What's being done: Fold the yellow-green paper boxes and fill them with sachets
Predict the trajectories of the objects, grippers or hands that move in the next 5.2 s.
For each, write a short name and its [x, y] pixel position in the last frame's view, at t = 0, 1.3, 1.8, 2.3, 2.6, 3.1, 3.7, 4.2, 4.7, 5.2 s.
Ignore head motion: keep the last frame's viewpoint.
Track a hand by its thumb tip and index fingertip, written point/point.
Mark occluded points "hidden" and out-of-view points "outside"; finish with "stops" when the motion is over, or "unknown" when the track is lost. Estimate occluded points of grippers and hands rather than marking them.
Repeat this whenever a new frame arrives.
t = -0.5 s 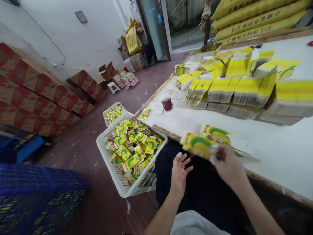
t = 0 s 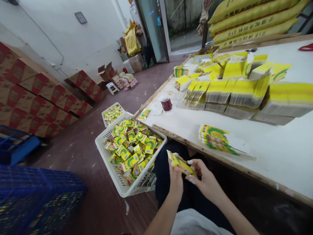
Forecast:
yellow-green paper box: [181, 164] [189, 175] [195, 177] [190, 172] [194, 169] [197, 168] hidden hidden hidden hidden
yellow-green paper box: [218, 136] [218, 136] [218, 136] [218, 136] [218, 136] [218, 136] [218, 135] [212, 135] [182, 163] [191, 173]
left hand: [177, 164]/[179, 160] [203, 189]/[193, 165] [197, 189]/[192, 168] [195, 181]/[187, 161] [196, 180]/[186, 157] [201, 176]/[191, 158] [153, 150]/[148, 148] [177, 163]/[176, 149] [183, 165]/[182, 161] [188, 184]/[180, 152]
right hand: [188, 176]/[188, 167] [196, 178]/[186, 164] [201, 182]/[195, 177] [196, 174]/[189, 160] [196, 178]/[193, 154] [199, 163]/[196, 150] [227, 141]/[230, 137] [214, 150]/[221, 144] [190, 177]/[189, 168] [204, 171]/[197, 175]

